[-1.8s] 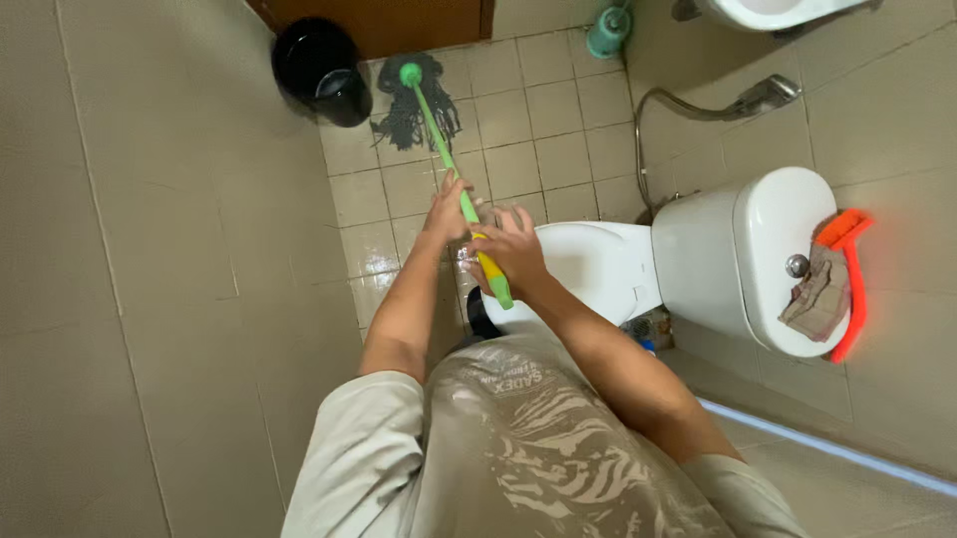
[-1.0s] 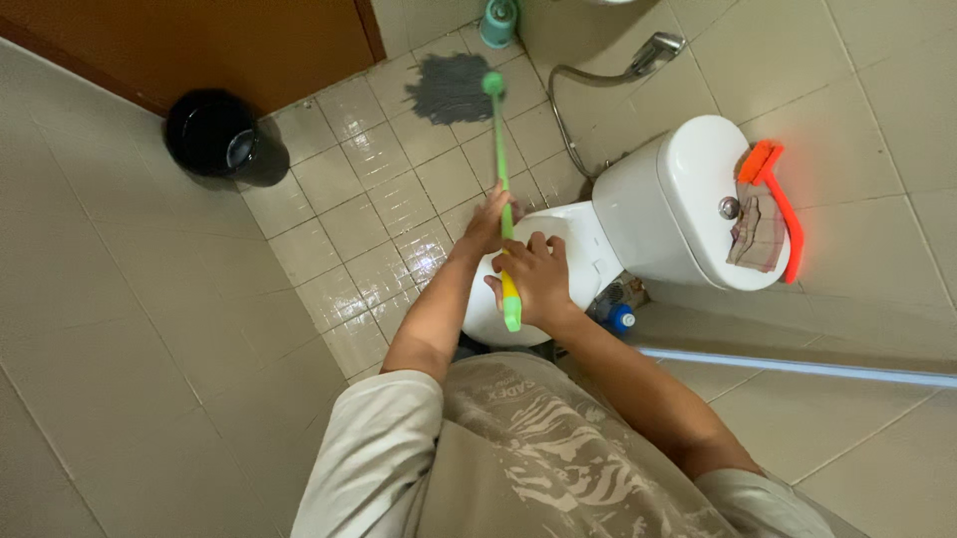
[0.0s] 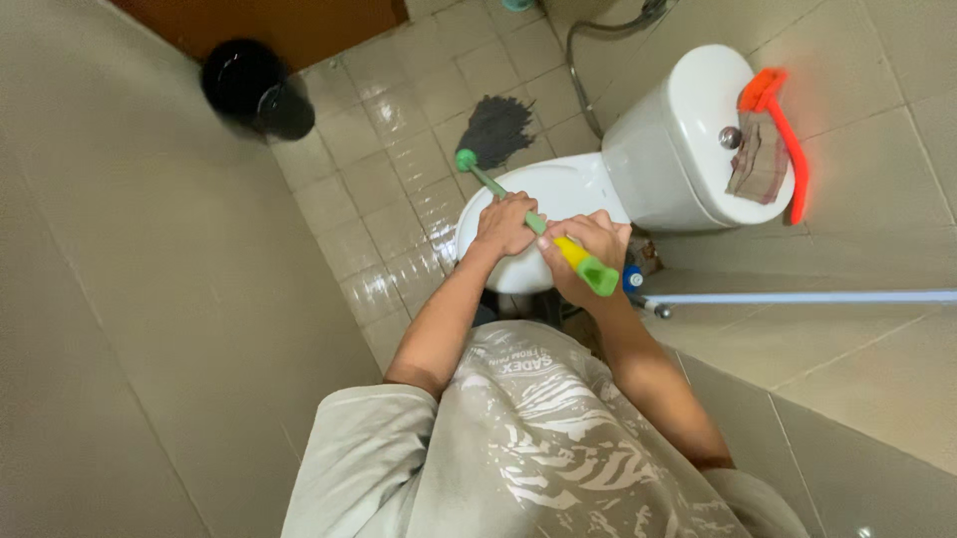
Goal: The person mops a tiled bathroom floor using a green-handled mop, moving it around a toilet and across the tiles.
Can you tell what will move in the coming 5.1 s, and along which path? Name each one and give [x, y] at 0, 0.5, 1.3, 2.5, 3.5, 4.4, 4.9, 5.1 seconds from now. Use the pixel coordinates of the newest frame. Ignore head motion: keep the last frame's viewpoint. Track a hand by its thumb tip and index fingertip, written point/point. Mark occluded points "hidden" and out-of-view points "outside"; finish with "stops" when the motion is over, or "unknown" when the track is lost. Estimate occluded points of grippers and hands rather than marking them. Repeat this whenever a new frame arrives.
green-handled string mop: [498, 191] [460, 255] [456, 381] [487, 464] [369, 274] [385, 360] [430, 489] [432, 491]
left hand: [544, 221]/[531, 219] [513, 265]/[501, 264] [502, 376]/[493, 370] [542, 462]/[531, 453] [442, 316]/[431, 304] [451, 405]/[440, 388] [487, 496]/[480, 482] [492, 501]/[481, 485]
right hand: [540, 242]/[547, 241] [529, 293]/[529, 289] [509, 483]/[510, 472] outside [465, 385]/[449, 375] [480, 476]/[456, 466] outside outside

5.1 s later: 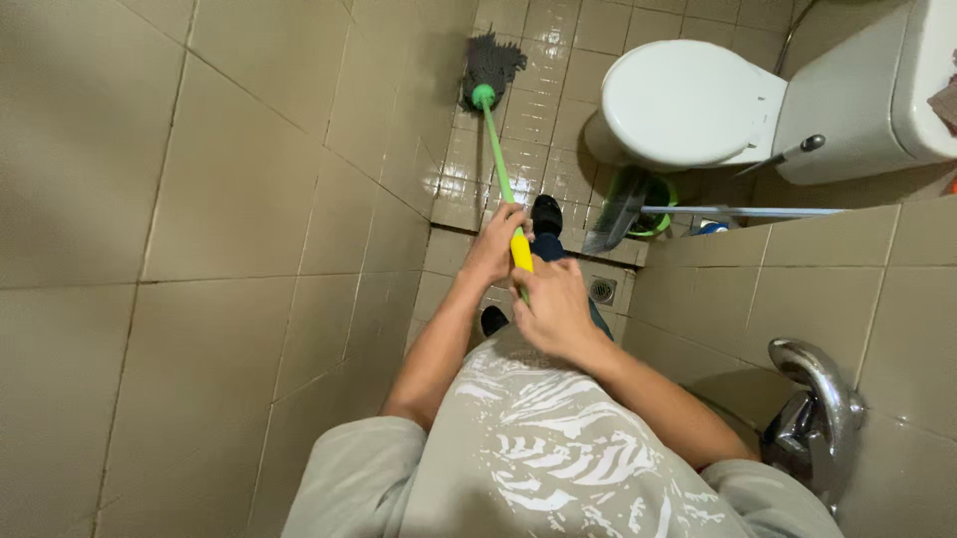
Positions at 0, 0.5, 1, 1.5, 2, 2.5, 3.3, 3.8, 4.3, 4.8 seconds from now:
green-handled string mop: [499, 166] [493, 119] [503, 28] [500, 8] [483, 94] [464, 226] [450, 327] [449, 277] [469, 176] [482, 71]
left hand: [525, 242]/[526, 220] [517, 207]/[514, 192] [524, 136]/[521, 122] [510, 118]/[518, 97] [492, 187]/[496, 167] [499, 285]/[497, 273] [478, 367]/[473, 363] [465, 325]/[461, 317] [489, 248]/[485, 240] [499, 156]/[497, 148]
right hand: [518, 303]/[517, 289] [515, 255]/[512, 247] [525, 169]/[522, 161] [521, 152]/[512, 139] [477, 230]/[473, 220] [489, 370]/[484, 352] [453, 479]/[450, 472] [441, 413]/[435, 397] [473, 317]/[467, 302] [485, 194]/[478, 185]

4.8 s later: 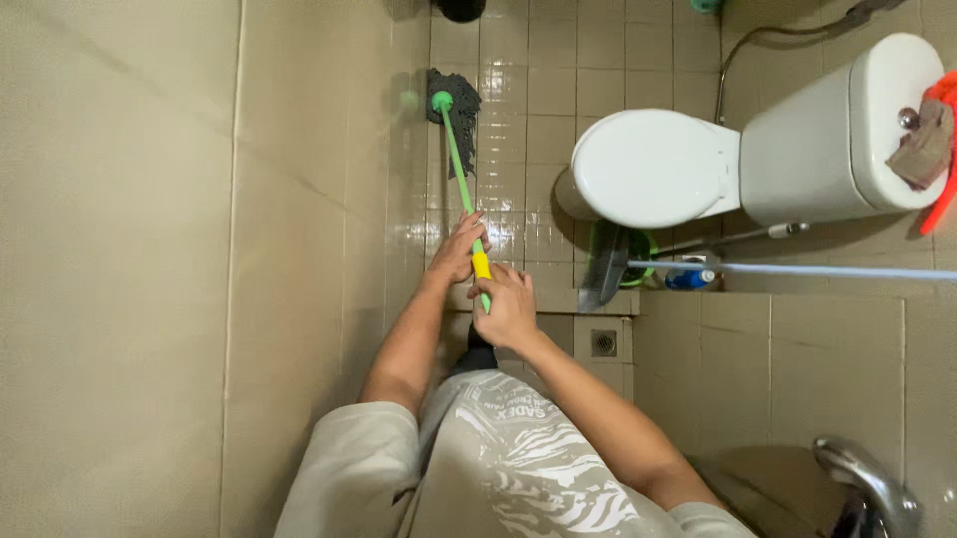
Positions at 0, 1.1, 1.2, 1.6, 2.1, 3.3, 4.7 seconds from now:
green-handled string mop: [461, 179] [501, 279] [512, 316] [546, 446] [552, 436] [543, 184] [535, 336]
left hand: [486, 247]/[483, 240] [508, 322]/[508, 308] [516, 340]/[520, 323] [562, 455]/[556, 437] [564, 448]/[558, 441] [545, 262]/[539, 252] [546, 367]/[540, 356]
right hand: [481, 305]/[473, 297] [483, 418]/[496, 417] [492, 457]/[504, 453] outside outside [531, 334]/[532, 323] [533, 487]/[541, 465]

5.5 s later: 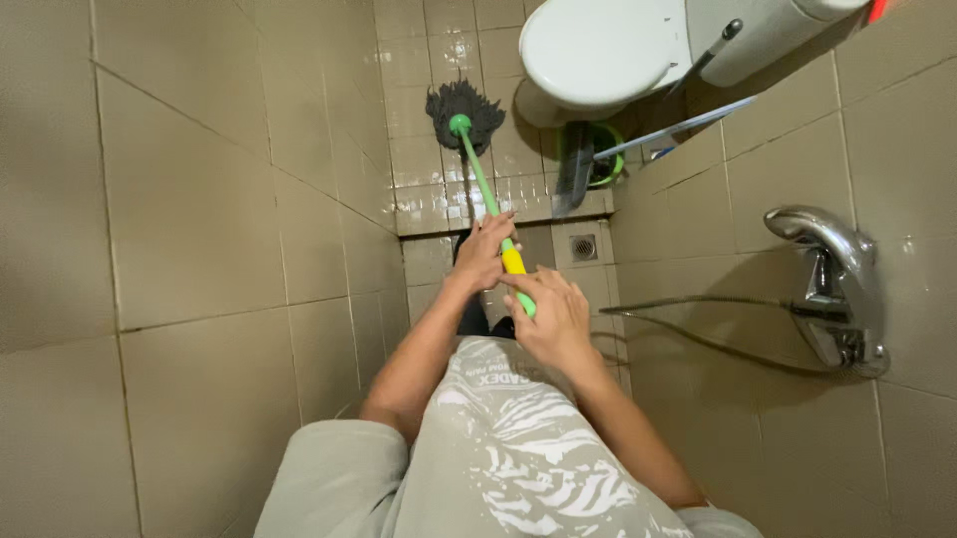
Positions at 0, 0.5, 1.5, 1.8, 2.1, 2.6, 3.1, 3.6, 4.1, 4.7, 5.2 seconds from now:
green-handled string mop: [483, 185] [471, 107] outside outside [481, 34] [521, 133] [526, 190] [526, 161] [524, 91] outside outside
left hand: [520, 248]/[512, 239] [502, 191]/[497, 180] [469, 62]/[468, 39] [477, 89]/[477, 63] [493, 134]/[492, 107] [536, 196]/[528, 179] [551, 237]/[540, 228] [546, 238]/[540, 219] [537, 170]/[535, 160] [545, 51]/[541, 44] [553, 2]/[540, 3]
right hand: [507, 298]/[503, 273] [494, 233]/[489, 207] [451, 60]/[463, 51] [461, 91]/[466, 86] [468, 148]/[475, 144] [502, 223]/[518, 221] [523, 296]/[536, 297] [533, 262]/[538, 257] [530, 186]/[531, 180] [537, 51]/[539, 47] outside

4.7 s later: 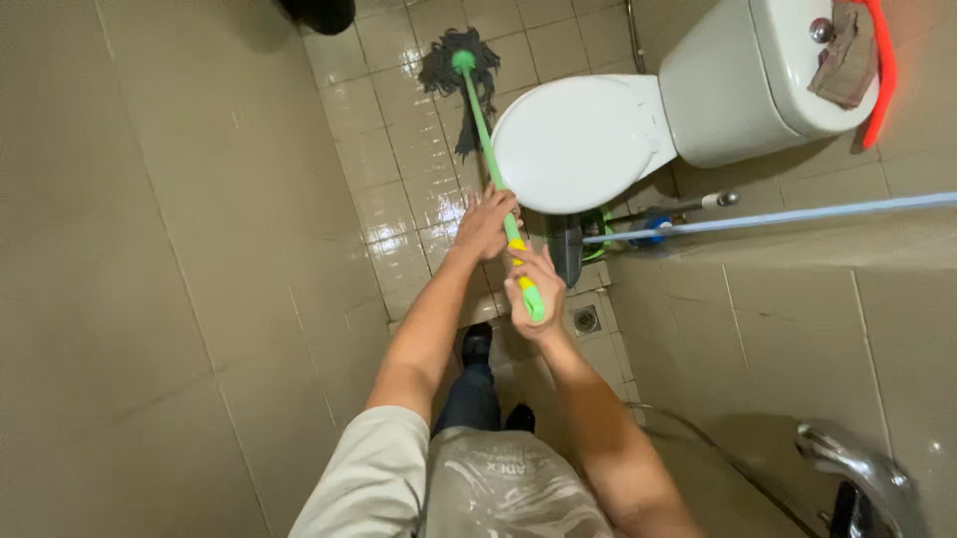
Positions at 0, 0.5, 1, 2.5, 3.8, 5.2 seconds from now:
green-handled string mop: [489, 154] [459, 125] [436, 236] [424, 340] [360, 192] [422, 465]
left hand: [519, 225]/[514, 215] [521, 176]/[507, 173] [505, 257]/[492, 250] [470, 382]/[464, 367] [421, 253]/[411, 241] [493, 491]/[476, 482]
right hand: [511, 282]/[512, 276] [530, 209]/[529, 212] [522, 307]/[518, 305] [466, 507]/[465, 495] [425, 342]/[410, 328] outside

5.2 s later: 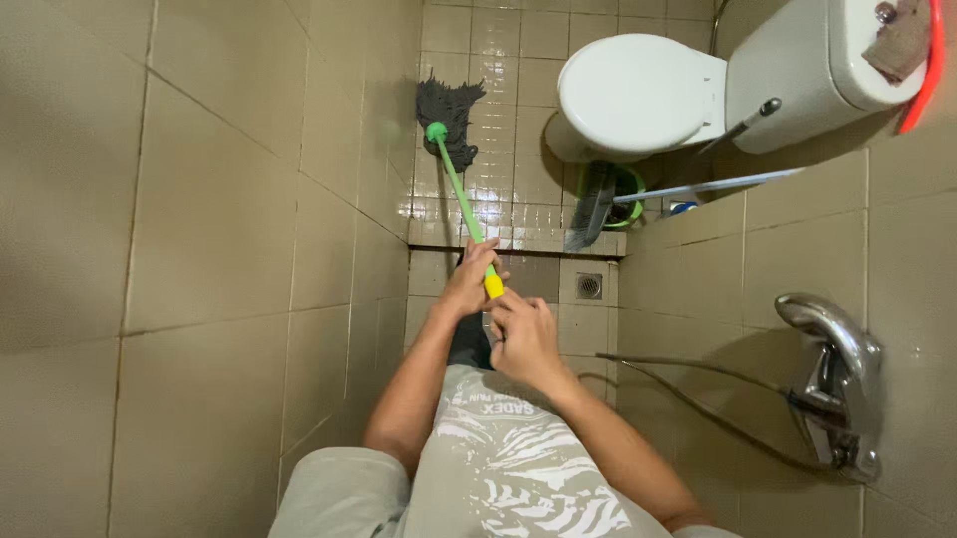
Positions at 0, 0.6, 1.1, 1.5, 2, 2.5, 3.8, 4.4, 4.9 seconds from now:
green-handled string mop: [465, 208] [455, 100] [447, 4] outside [458, 83] [482, 209] [486, 141] [484, 34] [474, 25]
left hand: [506, 283]/[495, 268] [493, 194]/[487, 183] [479, 121]/[476, 95] [477, 89]/[472, 74] [487, 179]/[481, 162] [506, 259]/[499, 248] [509, 213]/[502, 205] [501, 123]/[499, 112] [485, 126]/[489, 104]
right hand: [503, 339]/[503, 334] [491, 225]/[490, 222] [479, 131]/[479, 125] [474, 121]/[468, 105] [477, 213]/[473, 199] [473, 314]/[485, 308] [491, 261]/[488, 242] [492, 147]/[484, 127] [487, 158]/[480, 122]

